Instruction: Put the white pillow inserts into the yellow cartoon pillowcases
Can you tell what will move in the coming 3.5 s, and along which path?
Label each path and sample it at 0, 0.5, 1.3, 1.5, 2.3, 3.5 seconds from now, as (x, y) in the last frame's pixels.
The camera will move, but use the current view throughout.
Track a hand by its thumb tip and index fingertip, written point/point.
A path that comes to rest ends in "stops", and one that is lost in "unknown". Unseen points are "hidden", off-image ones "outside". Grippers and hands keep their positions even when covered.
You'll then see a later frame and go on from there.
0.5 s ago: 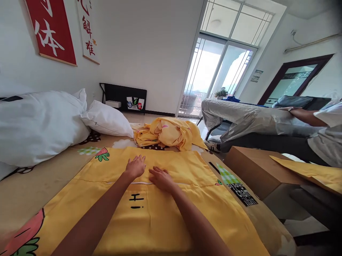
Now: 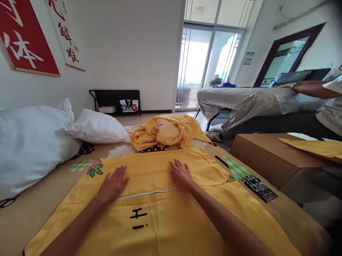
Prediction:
yellow cartoon pillowcase: (155, 203) (155, 203) (155, 203) (155, 203) (156, 199) (139, 194)
left hand: (124, 176)/(124, 167) (108, 161)/(105, 158) (155, 192)/(160, 179) (155, 192)/(159, 180) (153, 171)/(153, 170) (63, 179)/(68, 176)
right hand: (171, 172)/(170, 164) (189, 155)/(192, 150) (204, 182)/(200, 176) (163, 224)/(156, 210) (145, 240)/(140, 234) (157, 184)/(154, 182)

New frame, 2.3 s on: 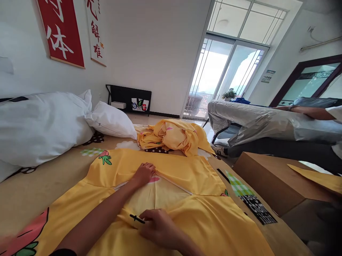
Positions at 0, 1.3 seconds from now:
yellow cartoon pillowcase: (155, 199) (140, 190)
left hand: (155, 171)/(155, 171) (76, 164)/(79, 162)
right hand: (143, 232)/(138, 226) (159, 184)/(157, 181)

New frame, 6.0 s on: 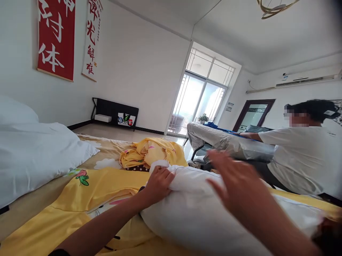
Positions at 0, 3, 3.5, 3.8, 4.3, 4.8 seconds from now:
yellow cartoon pillowcase: (102, 206) (83, 226) (79, 228) (80, 226) (66, 245) (71, 238)
white pillow insert: (219, 213) (176, 203) (168, 192) (168, 195) (160, 200) (162, 193)
left hand: (171, 181)/(175, 175) (123, 185)/(119, 188) (118, 182)/(119, 183) (119, 184)/(119, 185) (115, 186)/(117, 188) (115, 186)/(115, 189)
right hand: (201, 178)/(199, 158) (136, 195)/(133, 197) (118, 203)/(118, 202) (124, 190)/(125, 190) (127, 220)/(115, 203) (121, 204)/(122, 203)

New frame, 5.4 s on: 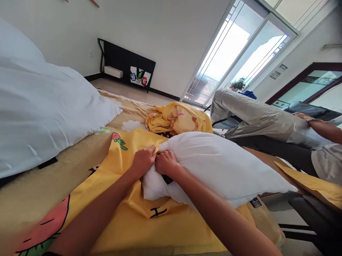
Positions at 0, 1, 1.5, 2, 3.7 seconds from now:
yellow cartoon pillowcase: (128, 196) (137, 198) (132, 192) (138, 191) (132, 198)
white pillow insert: (211, 171) (224, 165) (230, 181) hidden hidden
left hand: (155, 152)/(154, 154) (169, 221)/(154, 225) (174, 214)/(161, 215) (183, 199)/(164, 203) (178, 196)/(170, 198)
right hand: (158, 161)/(157, 161) (168, 165)/(162, 162) (165, 210)/(167, 207) unknown

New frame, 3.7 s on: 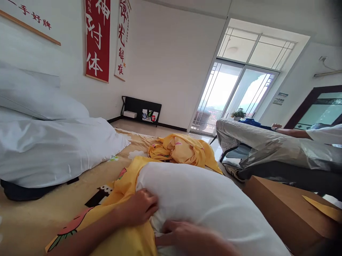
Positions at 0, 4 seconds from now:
yellow cartoon pillowcase: (123, 206) (132, 200)
left hand: (159, 210)/(154, 214) (138, 172)/(134, 177)

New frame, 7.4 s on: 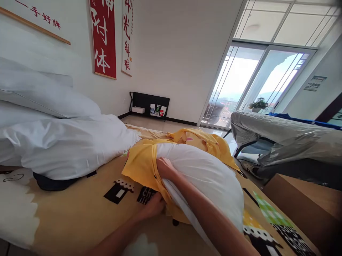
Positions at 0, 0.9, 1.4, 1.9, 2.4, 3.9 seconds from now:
yellow cartoon pillowcase: (147, 171) (142, 182) (145, 182) (146, 194) (139, 186) (150, 186)
white pillow insert: (200, 185) (196, 188) (203, 192) (209, 190) stops
right hand: (154, 173)/(154, 172) (157, 201)/(160, 202) (178, 216)/(182, 215) (194, 210)/(191, 204) (151, 197)/(143, 200) (138, 206)/(135, 206)

